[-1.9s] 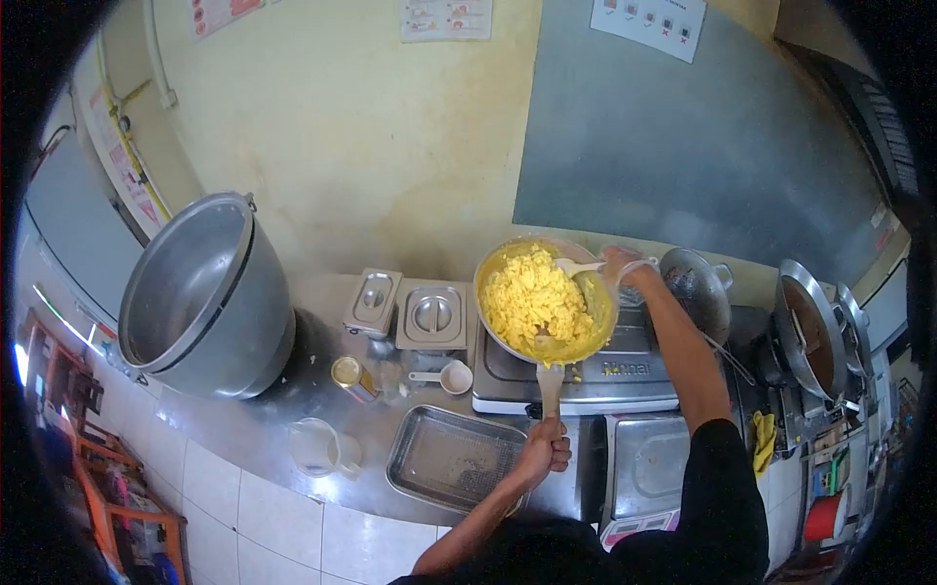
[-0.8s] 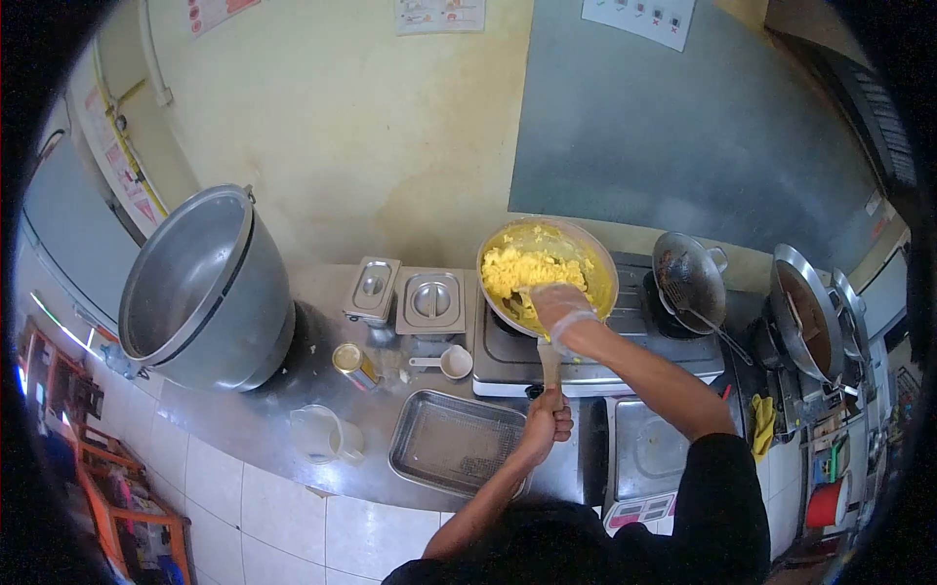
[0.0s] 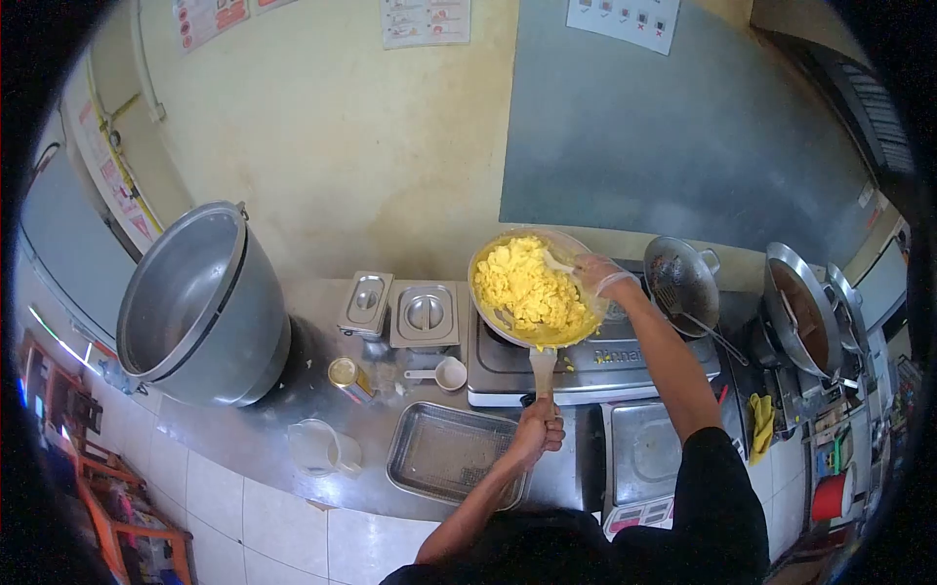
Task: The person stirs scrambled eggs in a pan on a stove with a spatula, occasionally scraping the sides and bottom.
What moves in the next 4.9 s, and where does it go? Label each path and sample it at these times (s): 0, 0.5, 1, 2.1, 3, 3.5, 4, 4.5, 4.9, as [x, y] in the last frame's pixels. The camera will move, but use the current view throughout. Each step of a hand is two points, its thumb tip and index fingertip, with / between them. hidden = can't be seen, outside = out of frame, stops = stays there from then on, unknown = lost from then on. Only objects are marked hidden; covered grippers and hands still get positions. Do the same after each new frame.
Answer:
white spatula: [564, 266] [603, 310] [553, 277] [571, 291] [564, 271] [551, 312] [612, 298] [551, 263] [547, 279]
right hand: [580, 273]/[582, 269] [634, 300]/[634, 299] [568, 285]/[567, 280] [596, 302]/[593, 296] [586, 284]/[582, 275] [580, 323]/[576, 319] [632, 296]/[632, 286] [562, 267]/[563, 258] [585, 274]/[586, 268]

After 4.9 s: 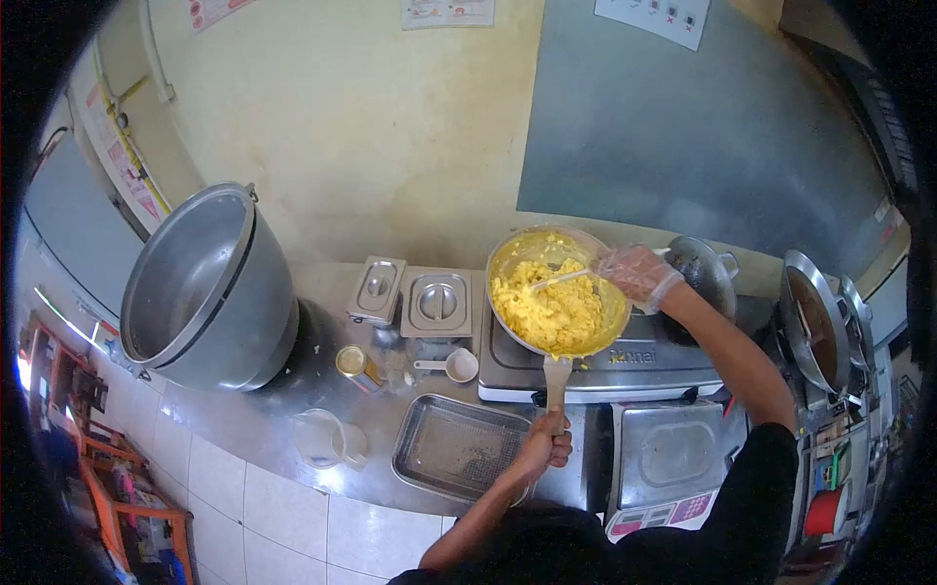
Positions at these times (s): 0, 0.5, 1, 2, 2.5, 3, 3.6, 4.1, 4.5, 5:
white spatula: [568, 276] [564, 323] [613, 267] [579, 305] [637, 300] [578, 316] [613, 275] [575, 285] [582, 336] [570, 279]
left hand: [556, 406]/[566, 426] [556, 409]/[567, 427] [559, 410]/[569, 427] [562, 403]/[571, 422] [573, 396]/[582, 416] [579, 401]/[589, 419] [568, 403]/[577, 423] stops
right hand: [608, 274]/[609, 268] [592, 324]/[591, 322] [626, 277]/[626, 277] [597, 321]/[598, 316] [650, 313]/[651, 300] [587, 319]/[597, 313] [624, 273]/[629, 264] [608, 287]/[604, 282] [604, 336]/[604, 334] [587, 287]/[586, 288]

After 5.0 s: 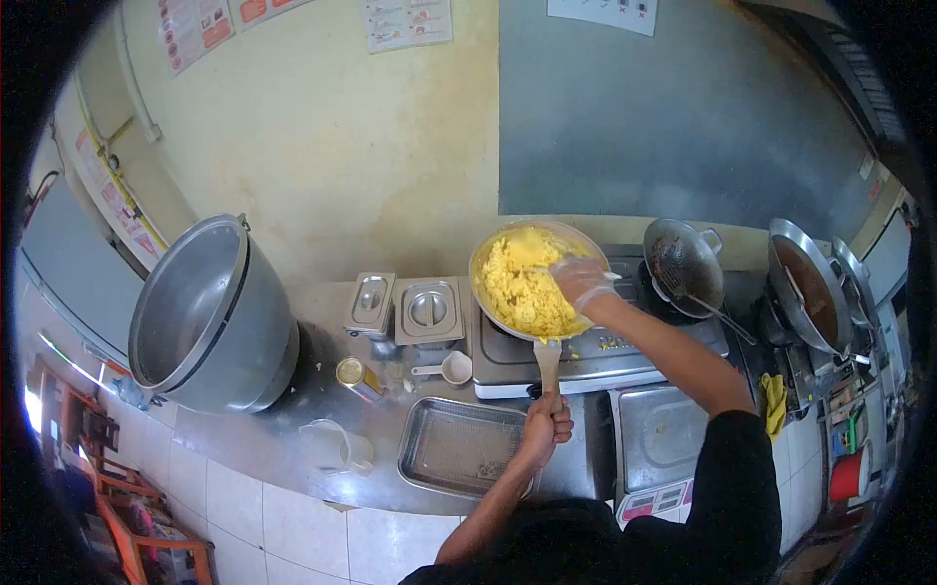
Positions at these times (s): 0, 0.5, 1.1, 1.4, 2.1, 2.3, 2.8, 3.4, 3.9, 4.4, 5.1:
white spatula: [548, 271] [581, 287] [573, 260] [560, 281] [600, 269] [582, 250] [535, 254] [565, 331] [552, 283] [548, 296] [567, 305]
right hand: [564, 277]/[564, 278] [594, 290]/[593, 289] [594, 271]/[590, 266] [580, 300]/[575, 296] [616, 271]/[615, 264] [594, 252]/[594, 241] [544, 254]/[536, 251] [589, 329]/[586, 328] [574, 285]/[571, 282] [571, 295]/[568, 292] [595, 299]/[592, 294]

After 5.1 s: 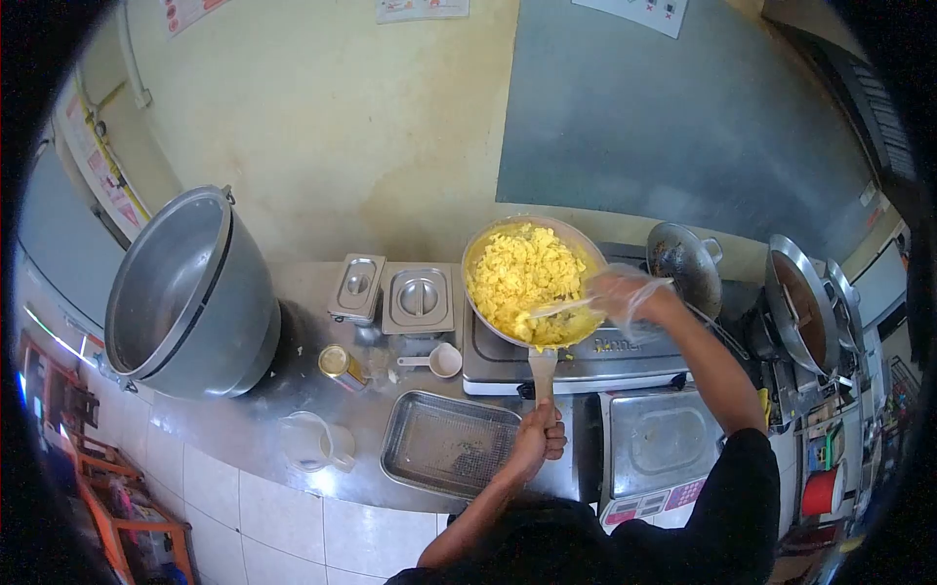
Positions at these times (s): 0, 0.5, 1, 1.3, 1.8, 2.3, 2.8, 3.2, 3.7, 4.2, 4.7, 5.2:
white spatula: [568, 306] [577, 249] [585, 265] [583, 292] [568, 273] [568, 273] [568, 273] [568, 273] [571, 276] [598, 246] [583, 241] [534, 275]
right hand: [599, 303]/[596, 297] [599, 254]/[605, 252] [610, 269]/[613, 262] [597, 271]/[599, 266] [541, 260]/[531, 257] [539, 261]/[535, 259] [624, 265]/[625, 253] [632, 268]/[625, 255] [582, 248]/[579, 245] [628, 243]/[631, 239] [604, 241]/[607, 235] [579, 268]/[571, 259]

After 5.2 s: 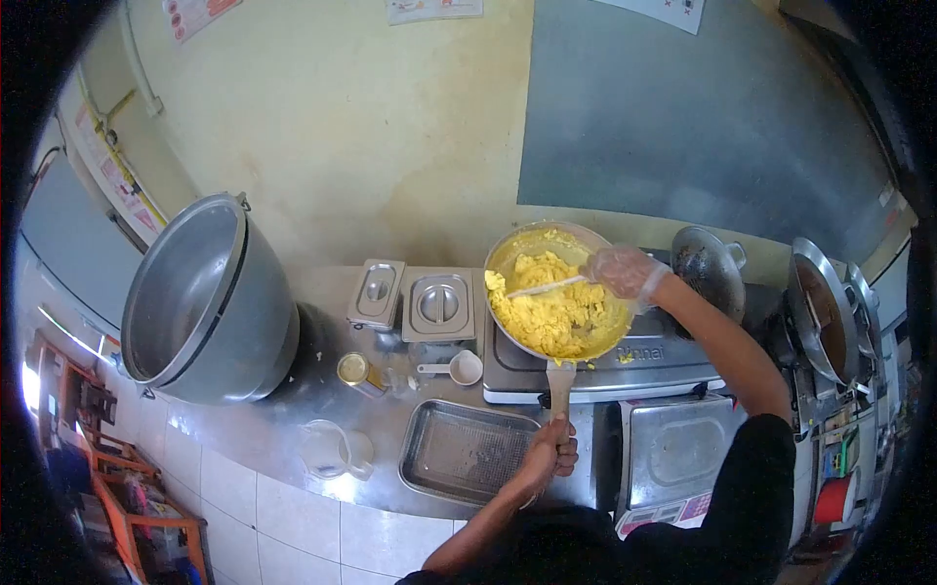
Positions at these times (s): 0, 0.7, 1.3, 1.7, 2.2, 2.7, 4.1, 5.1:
white spatula: [556, 285] [562, 319] [563, 341] [566, 282] [613, 336] [576, 309] [572, 281] [612, 273]
right hand: [602, 278]/[594, 268] [578, 336]/[578, 336] [595, 347]/[590, 342] [590, 297]/[588, 294] [651, 338]/[647, 334] [606, 318]/[606, 314] [593, 304]/[589, 297] [626, 279]/[626, 268]

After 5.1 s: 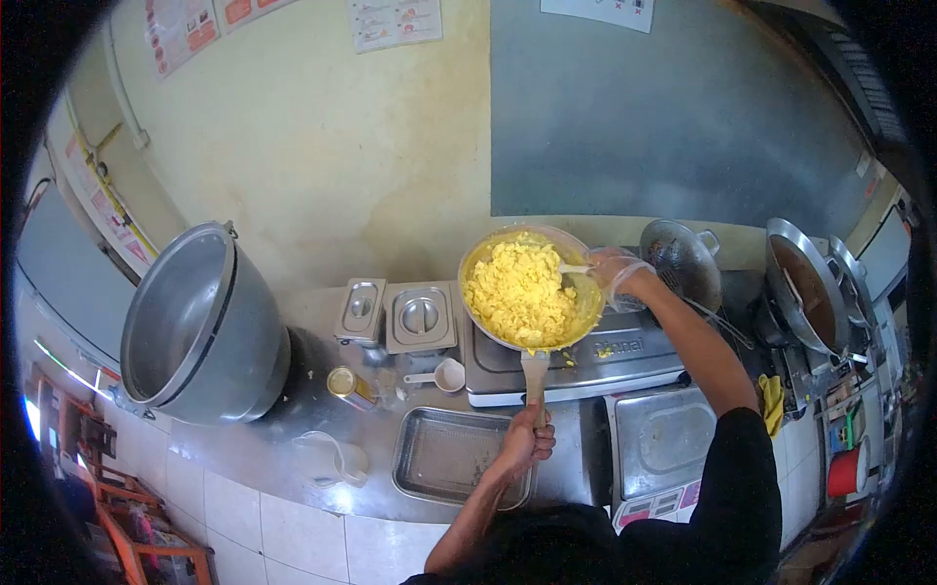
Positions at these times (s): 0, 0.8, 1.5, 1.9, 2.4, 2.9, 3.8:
white spatula: [578, 269] [574, 316] [534, 279] [603, 269] [551, 258] [583, 300] [590, 278]
right hand: [593, 274]/[592, 264] [612, 306]/[613, 299] [555, 288]/[555, 282] [627, 270]/[633, 266] [566, 260]/[557, 250] [627, 284]/[622, 280] [616, 283]/[614, 280]

